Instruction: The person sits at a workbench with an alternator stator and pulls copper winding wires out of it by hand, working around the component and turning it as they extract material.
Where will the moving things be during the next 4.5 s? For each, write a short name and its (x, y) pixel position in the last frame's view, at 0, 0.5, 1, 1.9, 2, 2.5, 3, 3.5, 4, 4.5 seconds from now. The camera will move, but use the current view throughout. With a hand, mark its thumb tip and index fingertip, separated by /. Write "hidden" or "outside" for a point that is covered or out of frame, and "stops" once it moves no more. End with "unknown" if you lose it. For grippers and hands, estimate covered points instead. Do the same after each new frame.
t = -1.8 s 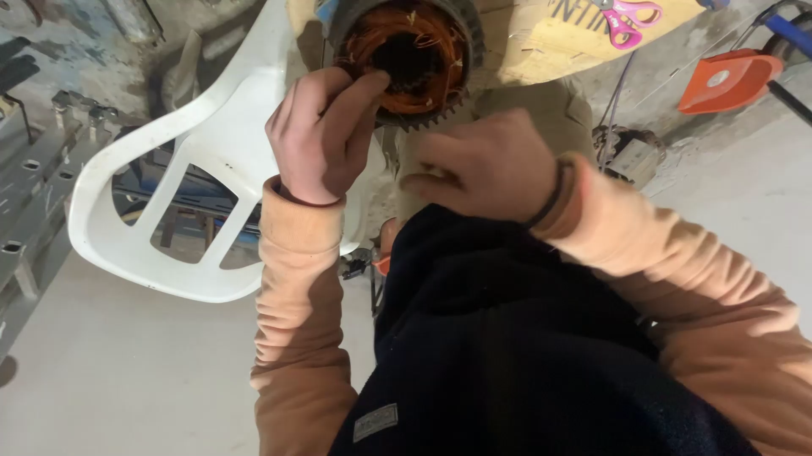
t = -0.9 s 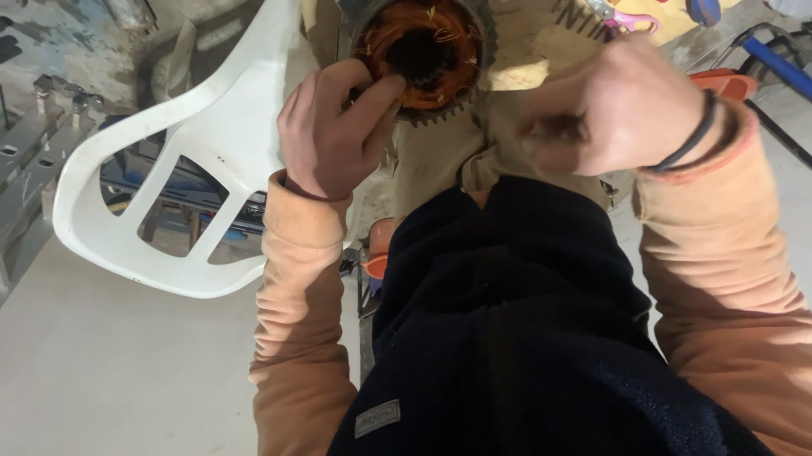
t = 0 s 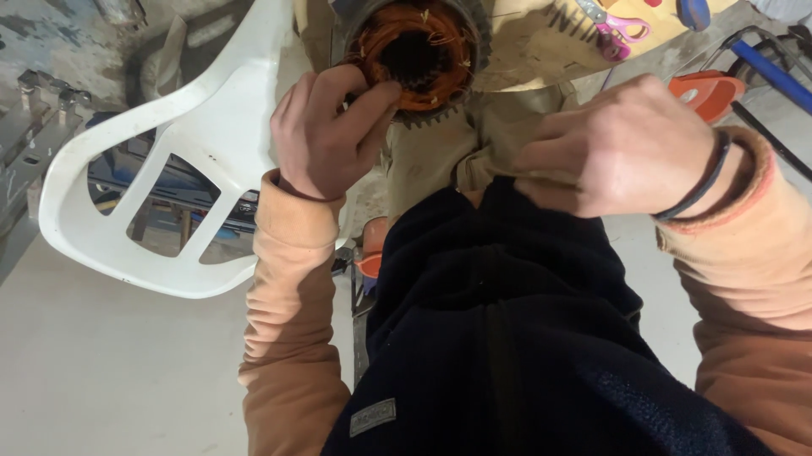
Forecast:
stator with copper windings: (411, 53) (407, 57) (351, 57) (283, 107) (293, 103) (299, 106) (290, 115) (287, 115) (295, 111) (300, 103)
strand of copper wire: (497, 171) (495, 170) (690, 175) (452, 225) (452, 225) (452, 225) (452, 225) hidden hidden hidden
left hand: (391, 107)/(393, 88) (382, 109)/(386, 91) (408, 112)/(377, 75) (374, 128)/(365, 125) (374, 124)/(362, 107) (381, 125)/(370, 111) (378, 130)/(365, 117) (376, 130)/(357, 108) (378, 123)/(367, 116) (378, 118)/(360, 115)
right hand: (527, 183)/(529, 157) (531, 246)/(535, 194) (649, 222)/(701, 214) (451, 138)/(465, 125) (429, 117)/(425, 99) (413, 115)/(394, 103) (398, 96)/(384, 83) (392, 108)/(386, 101) (392, 111)/(385, 105) (402, 108)/(390, 96)

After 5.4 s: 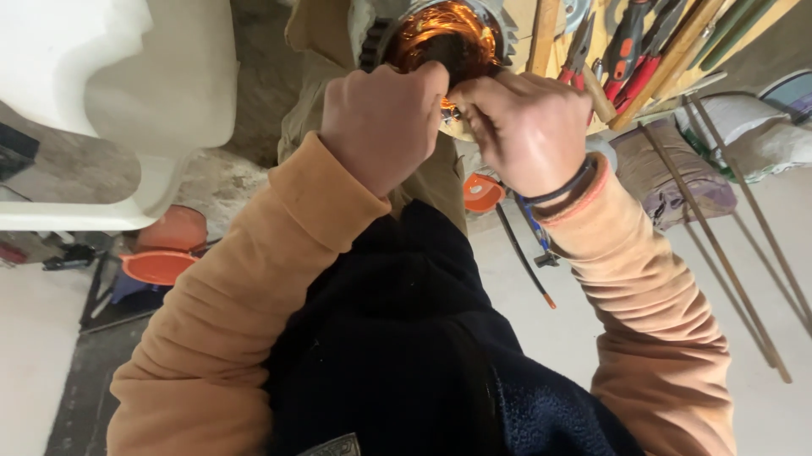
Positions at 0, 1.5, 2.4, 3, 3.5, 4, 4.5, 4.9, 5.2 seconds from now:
stator with copper windings: (440, 48) (267, 25) stops
strand of copper wire: hidden (487, 187) (530, 241) (574, 237) (530, 166) (485, 237) (457, 187) (437, 151) (417, 106)
left hand: (439, 98)/(425, 91) (417, 176)/(430, 159) (394, 157)/(387, 140) (481, 248)/(514, 247) (458, 229)/(473, 205) (422, 255)/(413, 228) (403, 228)/(414, 233) (362, 181)/(361, 158) (356, 157)/(353, 126)
right hand: (474, 96)/(469, 101) (491, 199)/(483, 189) (552, 297)/(561, 279) (553, 279)/(588, 284) (511, 166)/(526, 150) (510, 264)/(500, 256) (455, 313)/(447, 311) (441, 164)/(446, 162) (417, 107)/(416, 90)

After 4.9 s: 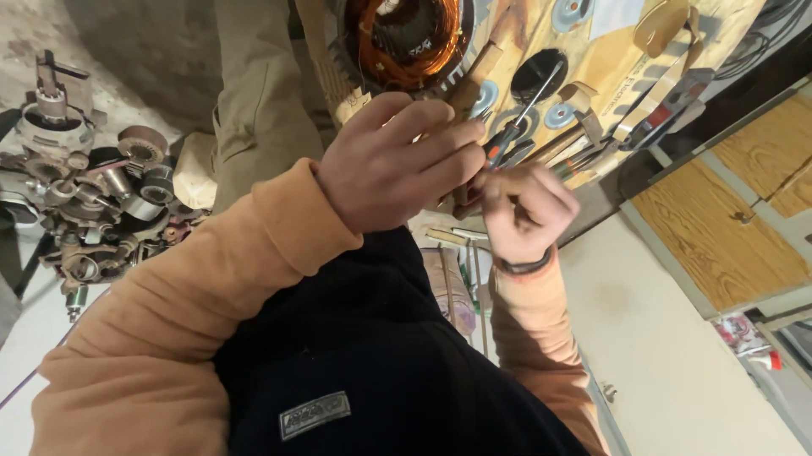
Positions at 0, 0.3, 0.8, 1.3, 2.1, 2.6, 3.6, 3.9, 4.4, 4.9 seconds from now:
stator with copper windings: (406, 28) (406, 28) (404, 39) (403, 46) (402, 50) (400, 51) (395, 44) (394, 40) (385, 37) (379, 87)
strand of copper wire: (482, 175) (477, 137) (463, 121) (434, 116) hidden hidden hidden hidden hidden hidden
left hand: (452, 173)/(475, 154) (435, 155)/(455, 130) (424, 136)/(439, 109) (420, 127)/(439, 95) (419, 107)/(425, 53) (415, 121)/(431, 105) (409, 120)/(425, 100) (414, 122)/(439, 93) (429, 111)/(437, 104) (353, 125)/(361, 109)
right hand: (494, 183)/(491, 184) (494, 137)/(497, 125) (471, 123)/(479, 105) (435, 153)/(425, 121) (445, 149)/(435, 97) (454, 162)/(432, 100) (446, 168)/(431, 102) (478, 146)/(476, 101) (437, 121)/(456, 100) (466, 138)/(457, 128)

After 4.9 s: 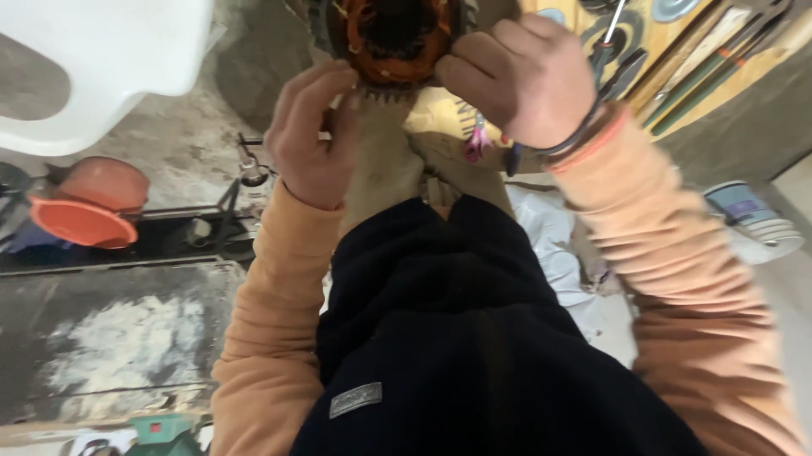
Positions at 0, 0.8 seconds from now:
left hand: (353, 93)/(350, 75) (369, 105)/(359, 76)
right hand: (474, 78)/(457, 69) (448, 177)/(453, 169)

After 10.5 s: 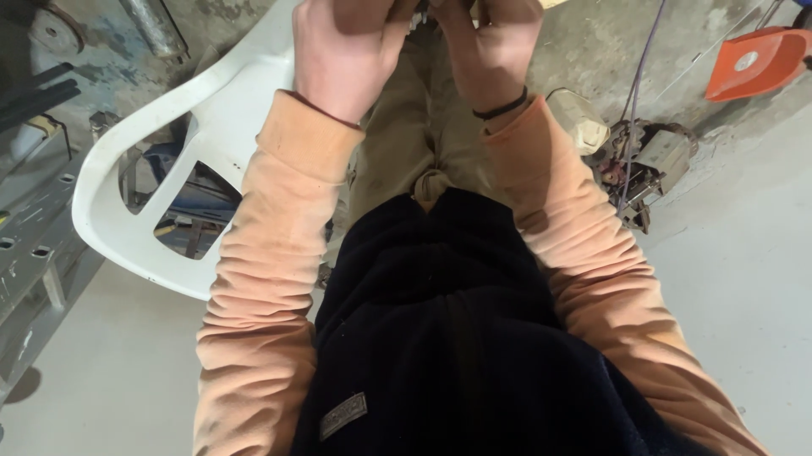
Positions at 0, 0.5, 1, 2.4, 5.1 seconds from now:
left hand: (415, 6)/outside (386, 14)/outside (373, 33)/(383, 11) (257, 32)/(276, 43) unknown

